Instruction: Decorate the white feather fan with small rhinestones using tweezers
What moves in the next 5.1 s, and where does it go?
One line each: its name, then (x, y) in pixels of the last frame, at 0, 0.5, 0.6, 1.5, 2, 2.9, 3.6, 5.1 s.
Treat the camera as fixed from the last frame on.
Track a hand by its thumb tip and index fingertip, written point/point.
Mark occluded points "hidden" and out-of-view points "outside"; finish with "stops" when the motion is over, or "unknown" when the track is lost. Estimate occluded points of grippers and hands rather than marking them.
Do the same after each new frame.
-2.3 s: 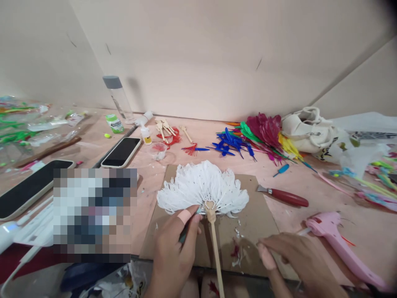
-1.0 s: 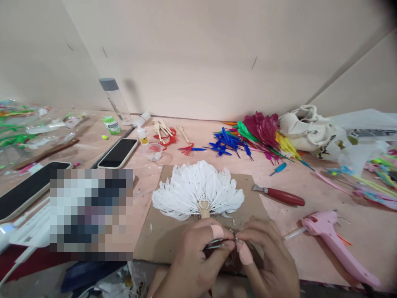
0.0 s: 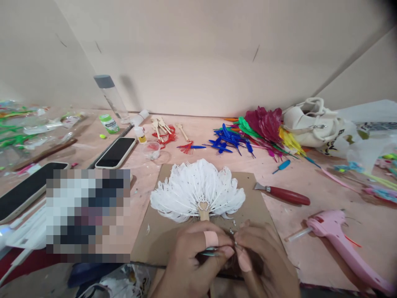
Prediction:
teal-tipped metal tweezers: (208, 252) (204, 249) (205, 248) (209, 254) (207, 257) (206, 257) (220, 251) (236, 256)
small silver rhinestone: (235, 243) hidden hidden hidden (235, 248) hidden (252, 251) (245, 258)
left hand: (228, 247)/(237, 257) (225, 249)/(232, 257) (223, 245)/(232, 255) (224, 250)/(231, 263) (230, 255)/(239, 262) (227, 250)/(237, 261) (216, 247)/(235, 243) (230, 257)/(241, 247)
right hand: (243, 246)/(236, 244) (236, 252)/(232, 247) (237, 251)/(231, 247) (235, 252)/(235, 255) (241, 247)/(238, 250) (239, 252)/(230, 254) (255, 251)/(253, 255) (248, 256)/(245, 265)

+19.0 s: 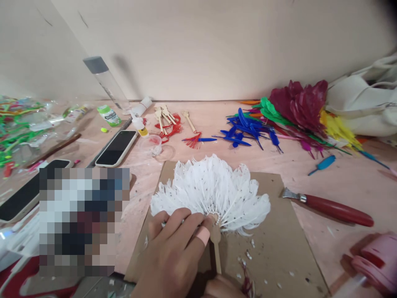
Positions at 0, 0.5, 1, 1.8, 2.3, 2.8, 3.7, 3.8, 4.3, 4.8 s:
teal-tipped metal tweezers: hidden hidden hidden hidden hidden outside (237, 291) (237, 291) outside (247, 296)
small silver rhinestone: hidden hidden hidden hidden hidden (279, 290) (267, 293) (268, 295) (274, 288) (279, 283)
left hand: (205, 234)/(213, 224) (184, 224)/(203, 216) (181, 223)/(199, 217) (189, 230)/(201, 223) (191, 234)/(203, 226) (261, 294)/outside (252, 282)/outside (251, 282)/outside (257, 285)/outside (250, 281)/outside

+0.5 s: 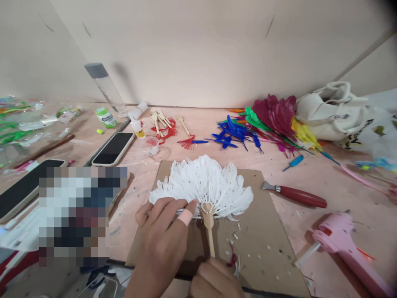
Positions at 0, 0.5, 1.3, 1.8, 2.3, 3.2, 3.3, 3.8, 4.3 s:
teal-tipped metal tweezers: hidden hidden hidden hidden (233, 263) (225, 257) (225, 257) (231, 269) (233, 259)
small silver rhinestone: hidden hidden hidden hidden (256, 252) (247, 254) (247, 255) (252, 251) (256, 247)
left hand: (181, 211)/(197, 204) (178, 211)/(194, 205) (185, 216)/(196, 209) (187, 219)/(197, 210) (243, 255)/(259, 266) (236, 248)/(245, 265) (235, 248)/(245, 264) (240, 250)/(251, 265) (235, 248)/(247, 259)

